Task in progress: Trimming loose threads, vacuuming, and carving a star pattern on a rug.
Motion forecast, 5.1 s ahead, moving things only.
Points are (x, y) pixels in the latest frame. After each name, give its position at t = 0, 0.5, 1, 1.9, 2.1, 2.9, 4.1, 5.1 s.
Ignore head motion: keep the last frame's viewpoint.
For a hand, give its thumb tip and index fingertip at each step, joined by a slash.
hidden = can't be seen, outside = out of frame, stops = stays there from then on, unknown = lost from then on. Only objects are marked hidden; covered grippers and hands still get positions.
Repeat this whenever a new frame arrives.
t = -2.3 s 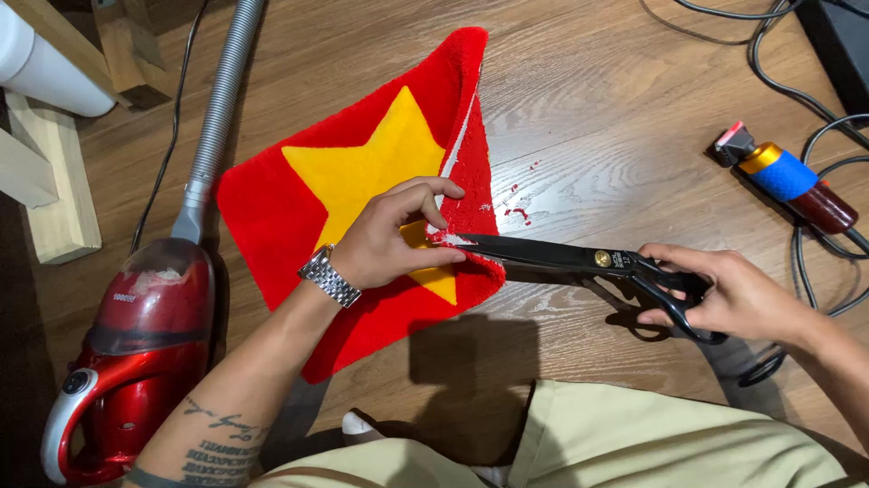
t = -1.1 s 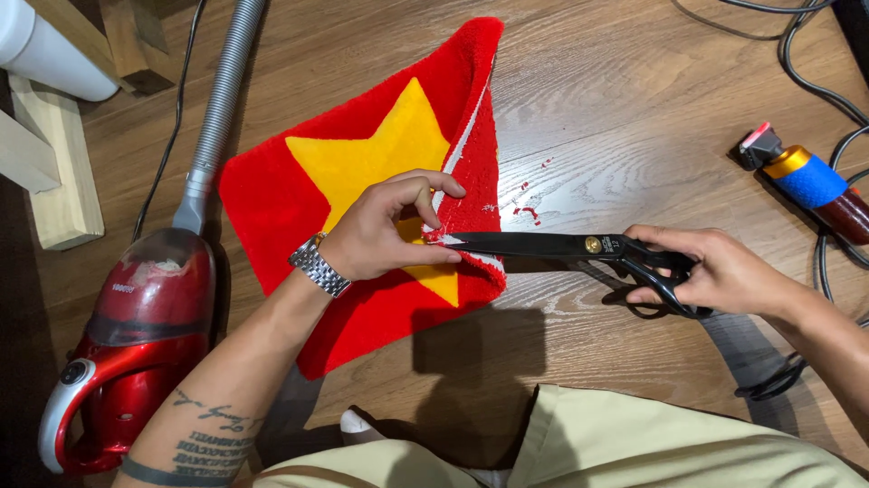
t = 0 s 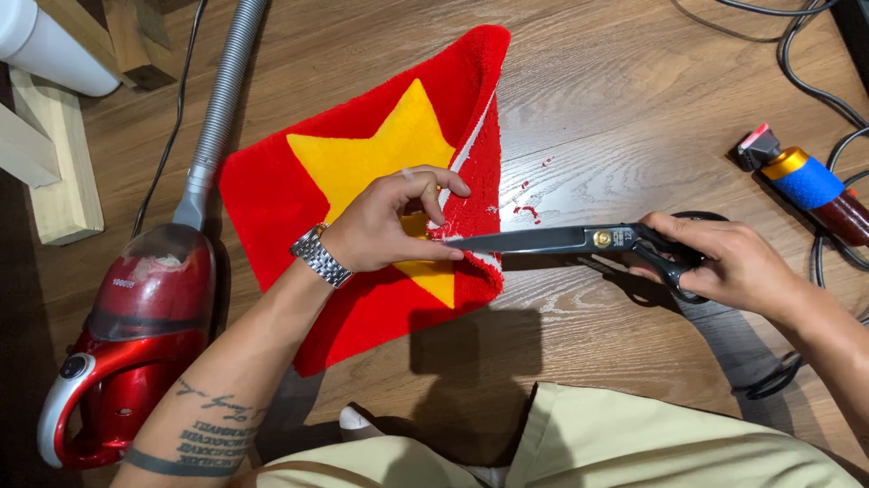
large black scissors: (597, 240) (612, 249) (624, 253) (625, 251) (620, 257) (626, 253) (643, 260) (654, 269)
left hand: (452, 262)/(424, 230) (453, 257)/(435, 228) (458, 244)/(458, 225) (471, 212)/(459, 196) (472, 206)/(462, 194) (479, 200)/(465, 190) (473, 215)/(465, 211) (475, 212)/(478, 197)
right hand: (660, 277)/(646, 220) (654, 303)/(652, 249) (668, 314)/(663, 258) (657, 329)/(653, 261) (650, 334)/(634, 277) (653, 336)/(654, 269) (681, 338)/(692, 269) (691, 339)/(704, 271)

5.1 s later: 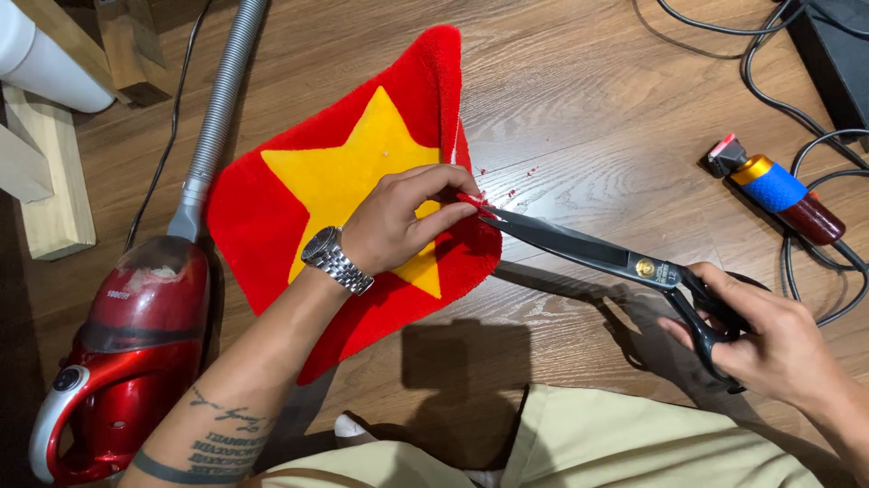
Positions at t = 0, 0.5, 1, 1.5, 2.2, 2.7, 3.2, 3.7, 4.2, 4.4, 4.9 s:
large black scissors: (641, 268) (644, 260) (639, 261) (635, 262) (618, 272) (618, 270) (618, 269) (615, 266) (619, 259) (627, 249) (647, 215)
left hand: (467, 211)/(470, 197) (465, 207)/(467, 196) (469, 204)/(469, 195) (468, 203)/(469, 195) (468, 200)/(469, 192) (467, 194)/(467, 189) (468, 195)/(468, 189) (467, 194)/(466, 188) (466, 194)/(465, 188) (464, 199)/(464, 193) (452, 215)/(463, 205)
right hand: (677, 336)/(688, 269) (681, 331)/(698, 264) (674, 333)/(685, 266) (671, 334)/(680, 268) (647, 351)/(652, 291) (646, 352)/(647, 292) (648, 350)/(652, 290) (642, 347)/(648, 287) (640, 341)/(643, 286) (652, 331)/(665, 273) (688, 300)/(700, 236)

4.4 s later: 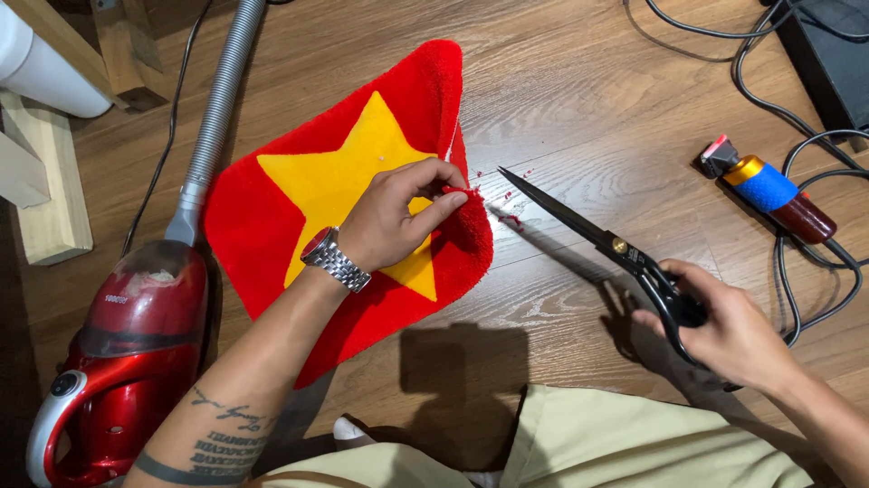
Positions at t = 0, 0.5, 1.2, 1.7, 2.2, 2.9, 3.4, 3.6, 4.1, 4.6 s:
red rug with yellow star: (345, 205) (338, 205) (323, 225) (296, 236) (278, 213) (299, 213) (323, 183) (328, 179) (299, 217) (293, 218)
large black scissors: (619, 248) (639, 215) (604, 184) stops
red handheld vacuum with grey hose: (134, 335) (134, 335) (134, 335) (134, 335) (135, 348) (192, 338) (222, 323) (219, 321) (217, 321) (212, 316)
left hand: (458, 199)/(458, 194) (447, 215)/(458, 205) (401, 240)/(417, 233) (346, 248)/(358, 236) (313, 248)/(321, 233) (331, 233)/(331, 217) (352, 240)/(350, 225) (348, 242)/(347, 230) (319, 249)/(321, 236) (323, 248)/(331, 231)
right hand: (645, 329)/(657, 271) (680, 298)/(690, 235) (580, 247)/(597, 201) (353, 207)/(344, 179) (40, 407)/(17, 377) (106, 269)/(120, 249) (170, 167)/(205, 160) (170, 105)/(189, 112) outside outside

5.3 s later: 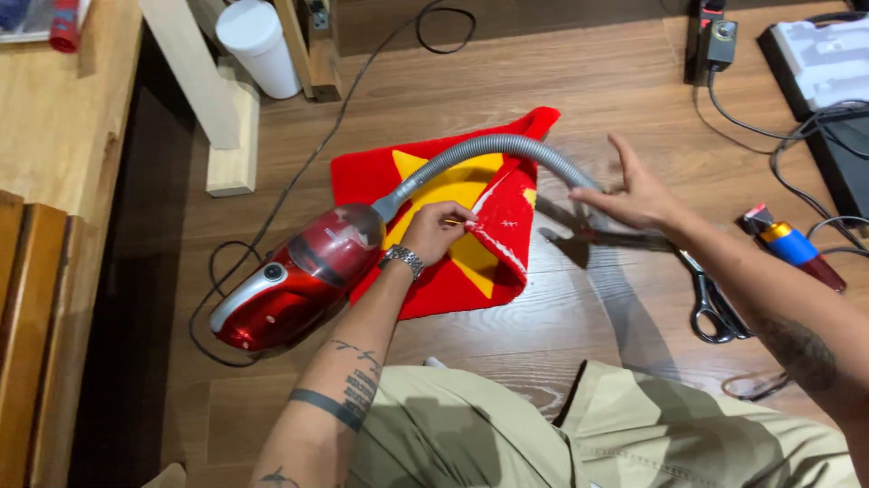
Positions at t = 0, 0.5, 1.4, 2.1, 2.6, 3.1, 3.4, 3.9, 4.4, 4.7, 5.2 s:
red rug with yellow star: (437, 210) (433, 213) (427, 214) (429, 214) (424, 213) (430, 205) (428, 202) (427, 201) (425, 200) (434, 195) (464, 201)
red handheld vacuum with grey hose: (301, 274) (294, 275) (281, 277) (285, 275) (285, 273) (278, 276) (274, 275) (273, 275) (273, 274) (271, 271) (280, 265)
left hand: (467, 228)/(474, 217) (464, 228)/(472, 217) (472, 231)/(483, 220) (461, 234)/(474, 226) (453, 227)/(465, 219) (463, 228)/(473, 219) (463, 227)/(472, 218) (460, 224)/(469, 215) (456, 218)/(460, 210) (486, 217)/(495, 211) (593, 262)/(599, 230)
right hand: (570, 197)/(607, 133) (635, 248)/(656, 246) (541, 175)/(547, 181) (562, 185)/(565, 194) (584, 202)/(593, 203) (569, 141)/(584, 138) (573, 142)/(578, 141) (574, 135)/(579, 123) (546, 183)/(556, 178) (595, 139)/(597, 130) (611, 142)/(617, 133)

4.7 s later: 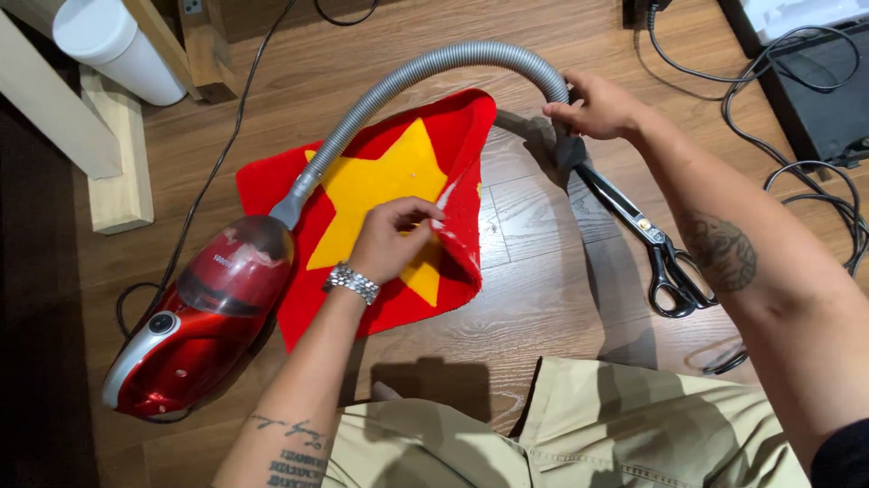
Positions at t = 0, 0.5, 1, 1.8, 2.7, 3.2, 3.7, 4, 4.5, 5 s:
red rug with yellow star: (367, 210) (403, 211) (410, 212) (410, 212) (499, 232) (495, 236) (475, 219) (482, 240) stops
large black scissors: (644, 225) (644, 225) (644, 225) (644, 225) (644, 225) (644, 225) (644, 225) (644, 225) (644, 225) (672, 250)
red handheld vacuum with grey hose: (204, 312) (209, 309) (212, 303) (216, 314) (209, 309) (212, 311) (206, 310) (209, 313) (225, 341) (199, 315)
left hand: (431, 227)/(439, 219) (557, 255)/(561, 216) (545, 246)/(551, 227) (523, 224)/(519, 196) (542, 301)/(521, 244) (463, 286)/(432, 226) (403, 298)/(386, 217) (287, 265)/(251, 227) (175, 339)/(187, 367) (153, 320)/(142, 349)
right hand: (548, 112)/(549, 100) (565, 115)/(571, 103) (555, 157)/(563, 148) (546, 199)/(552, 188) (516, 146)/(522, 126) (518, 129)/(523, 88) (518, 164)/(527, 150) (528, 143)/(550, 121) (560, 163)/(555, 158) (681, 293)/(687, 255)

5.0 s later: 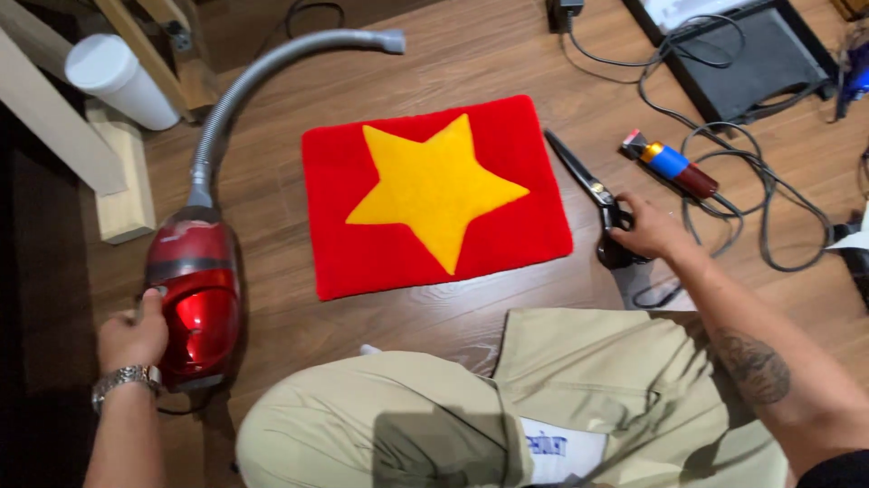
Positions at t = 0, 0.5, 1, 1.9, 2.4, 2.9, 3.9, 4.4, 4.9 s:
red rug with yellow star: (434, 194) (434, 194) (443, 167) (439, 134) (433, 138) (417, 150) (425, 143) (428, 136) (429, 144)
large black scissors: (600, 192) (621, 178) (623, 181) (623, 181) (623, 181) (623, 181) (626, 179) (671, 234) hidden
left hand: (152, 296)/(144, 326) (400, 262)/(362, 239) (399, 228)/(376, 183) (403, 203)/(381, 165) (404, 211)/(389, 188) (487, 226)/(500, 199) (527, 177)/(523, 146) (520, 192)/(520, 162) (545, 210)/(541, 155)
right hand: (618, 233)/(620, 200) (618, 216)/(634, 193) (529, 277)/(517, 253) (567, 176)/(562, 157) (557, 213)/(543, 185) (557, 227)/(547, 204) (625, 228)/(643, 211) (745, 252)/(700, 245) unknown

